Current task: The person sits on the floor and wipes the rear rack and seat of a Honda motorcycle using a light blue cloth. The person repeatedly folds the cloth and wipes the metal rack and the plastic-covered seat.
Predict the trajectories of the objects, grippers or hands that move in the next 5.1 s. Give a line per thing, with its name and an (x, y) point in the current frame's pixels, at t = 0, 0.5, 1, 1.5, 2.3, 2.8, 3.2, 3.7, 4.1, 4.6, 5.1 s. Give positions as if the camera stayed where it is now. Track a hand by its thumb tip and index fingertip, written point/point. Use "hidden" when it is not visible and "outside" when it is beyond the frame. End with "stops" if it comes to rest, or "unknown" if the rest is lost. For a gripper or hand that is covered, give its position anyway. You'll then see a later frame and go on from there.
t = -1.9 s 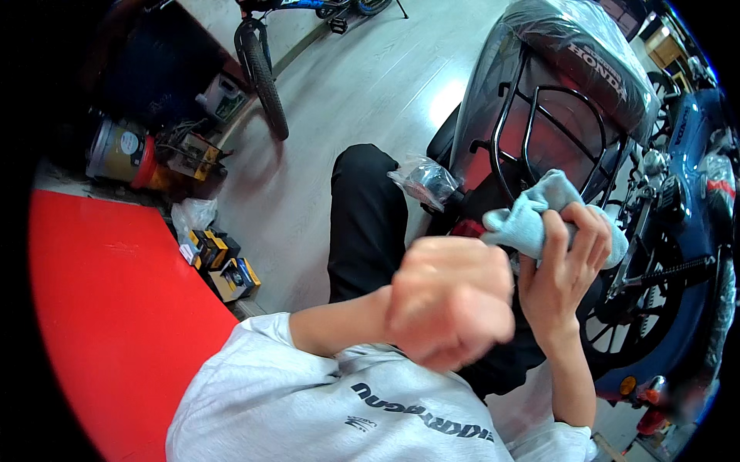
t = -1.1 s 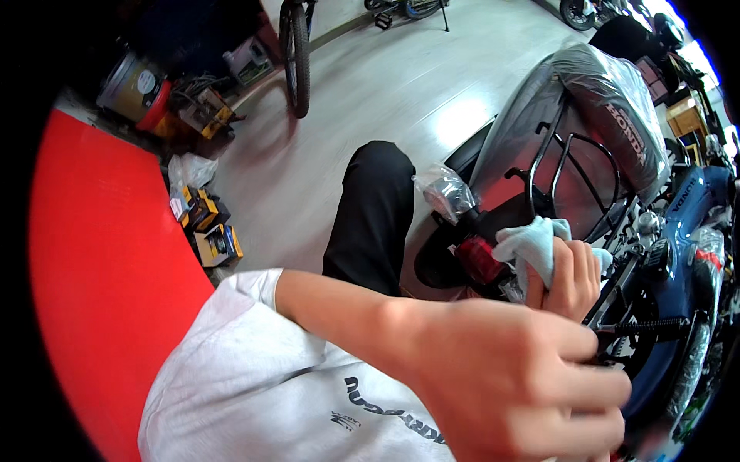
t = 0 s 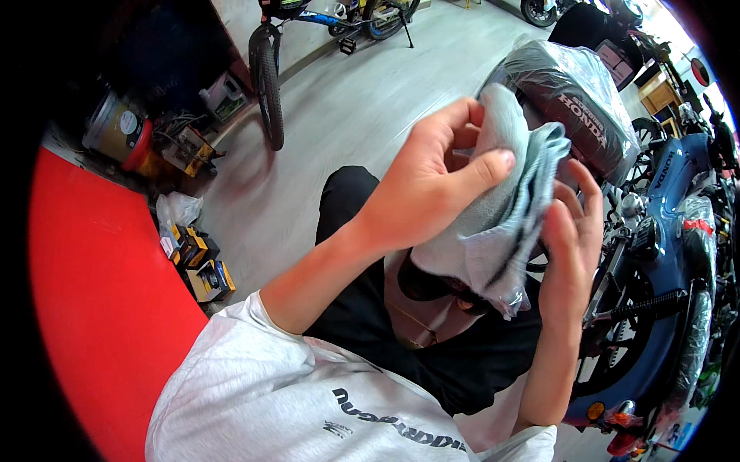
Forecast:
light blue cloth: (503, 208) (504, 198) (513, 172) (515, 129) (509, 136) (511, 148) (528, 166) (490, 146) (529, 134) (604, 262) (599, 210)
left hand: (513, 160)/(513, 129) (490, 163)/(475, 140) (512, 137)/(502, 122) (510, 110)/(499, 107) (510, 110)/(505, 109) (503, 130)/(485, 114) (551, 139)/(549, 134) (499, 110)/(496, 119) (532, 115)/(539, 78) (599, 161)/(615, 111) (532, 276)/(550, 244)
right hand: (554, 199)/(570, 160) (533, 209)/(559, 167) (562, 246)/(556, 241) (559, 245)/(554, 240) (556, 247)/(552, 244) (557, 246)/(551, 245) (557, 247)/(554, 246) (556, 247)/(552, 246) (564, 240)/(566, 237) (670, 270)/(657, 244) (596, 208)/(596, 200)

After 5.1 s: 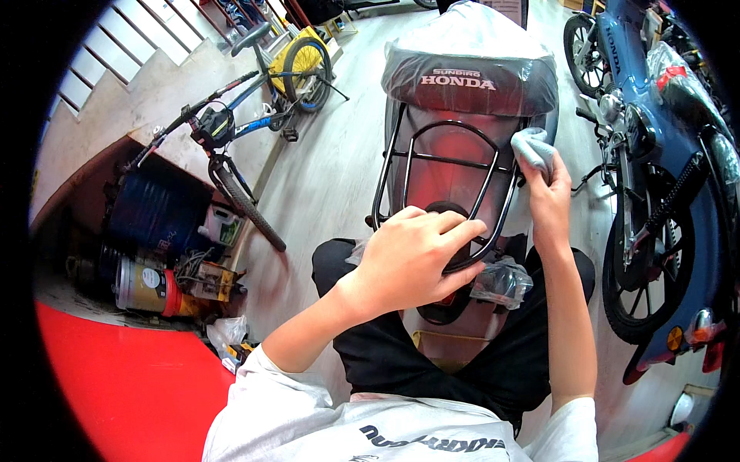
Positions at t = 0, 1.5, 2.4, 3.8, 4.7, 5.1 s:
light blue cloth: (533, 150) (508, 158) (517, 164) (530, 221) (553, 228) (481, 229)
left hand: (480, 266)/(480, 226) (479, 269)/(474, 230) (478, 262)/(472, 235) (464, 241)/(469, 222) (437, 234)/(448, 223) (380, 238)/(378, 209)
right hand: (527, 151)/(525, 142) (509, 169)/(511, 173) (515, 145)/(532, 143) (566, 192)/(555, 188) (572, 225)/(575, 196) (447, 285)/(456, 261)

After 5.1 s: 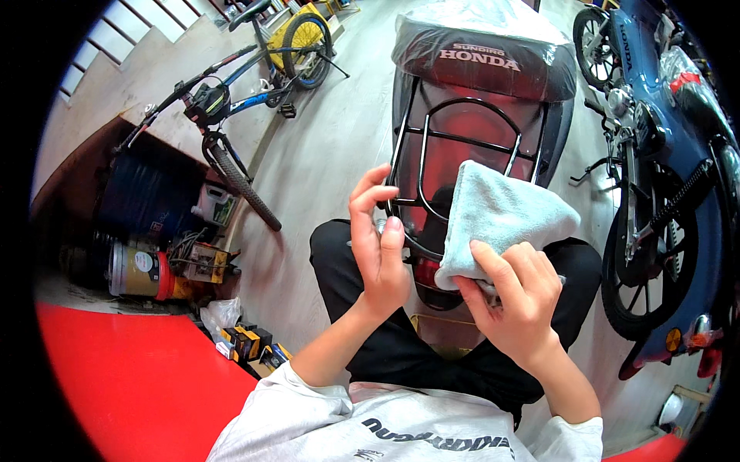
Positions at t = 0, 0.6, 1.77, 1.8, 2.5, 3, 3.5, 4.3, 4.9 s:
light blue cloth: (503, 217) (448, 202) (421, 173) (425, 168) (422, 147) (393, 144) (391, 154) (425, 154) (414, 151)
left hand: (393, 222)/(392, 190) (352, 211)/(374, 205) (408, 131)/(397, 137) (407, 126)/(395, 134) (401, 111)/(393, 132) (392, 125)/(416, 134) (395, 146)/(415, 147) (417, 126)/(390, 132) (411, 138)/(375, 152)
right hand: (465, 276)/(479, 251) (373, 225)/(373, 213) (429, 269)/(451, 255) (429, 272)/(450, 259) (437, 244)/(456, 261) stops

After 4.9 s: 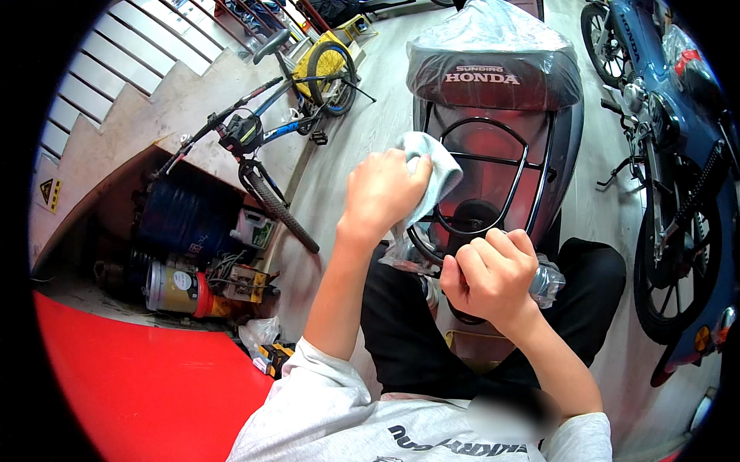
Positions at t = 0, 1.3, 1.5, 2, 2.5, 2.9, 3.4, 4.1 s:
light blue cloth: (432, 171) (401, 243) (402, 247) (402, 250) (435, 270) (451, 275) (503, 271) (496, 306)
left hand: (428, 159)/(398, 174) (426, 225)/(430, 223) (417, 216)/(429, 213) (406, 222)/(420, 224) (413, 225)/(437, 241) (413, 243)/(439, 241) (475, 264)/(499, 255) (459, 283)/(492, 281)
right hand: (454, 254)/(472, 272) (458, 256)/(476, 273) (457, 256)/(476, 273) (459, 256)/(476, 270) (458, 261)/(474, 270) (488, 300)/(497, 279) (505, 358)/(541, 326) (486, 357)/(480, 340)

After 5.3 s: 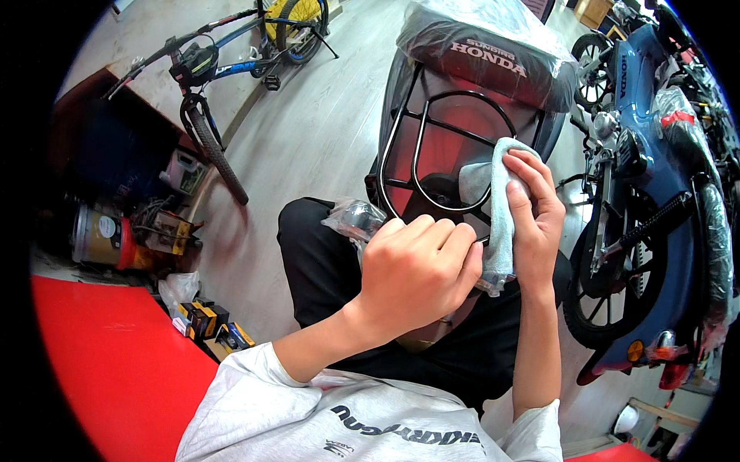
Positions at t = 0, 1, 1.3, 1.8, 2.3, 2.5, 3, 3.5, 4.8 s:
light blue cloth: (499, 202) (560, 117) (518, 153) (560, 205) (466, 200) (511, 210) (540, 140) (542, 225) (537, 157)
left hand: (469, 245)/(463, 245) (475, 248)/(454, 255) (475, 245)/(454, 251) (472, 248)/(452, 256) (447, 273)/(441, 247) (434, 262)/(445, 232) (451, 241)/(462, 205) (457, 225)/(461, 202) (450, 227)/(456, 205)
right hand: (514, 183)/(507, 160) (545, 132)/(538, 118) (528, 145)/(521, 138) (588, 232)/(612, 164) (444, 286)/(447, 235) (532, 266)/(551, 225) (515, 199)/(513, 162) (578, 239)/(595, 201) (498, 180)/(541, 139)

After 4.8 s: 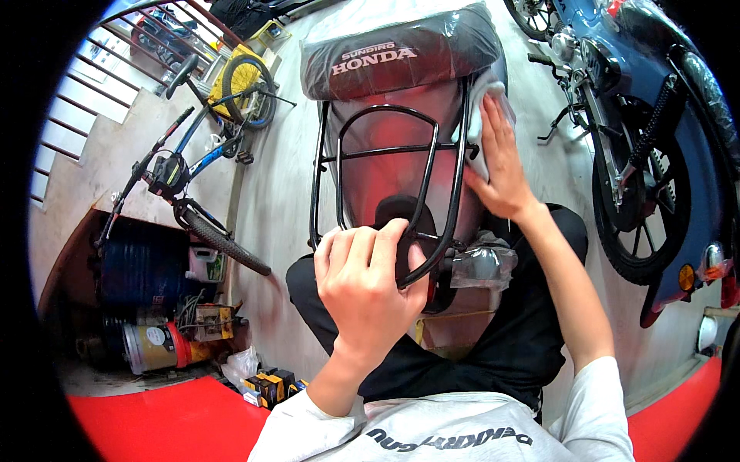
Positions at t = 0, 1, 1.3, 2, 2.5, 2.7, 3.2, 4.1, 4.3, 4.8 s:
light blue cloth: (488, 125) (414, 158) (380, 160) (429, 135) (474, 140) (489, 102) (401, 156) (387, 153) (388, 166) (361, 164)
left hand: (408, 251)/(402, 229) (415, 247)/(406, 224) (418, 251)/(406, 224) (421, 249)/(408, 222) (418, 249)/(407, 224) (416, 246)/(408, 222) (412, 246)/(408, 224) (338, 161)/(338, 161) (367, 156)/(359, 156) (337, 157)/(319, 156)
right hand: (460, 168)/(482, 104) (426, 205)/(400, 160) (391, 185)/(362, 159) (451, 167)/(419, 128) (475, 196)/(465, 152) (487, 131)/(490, 85) (426, 193)/(394, 170) (408, 174)/(377, 166) (428, 180)/(396, 171) (511, 175)/(499, 160)

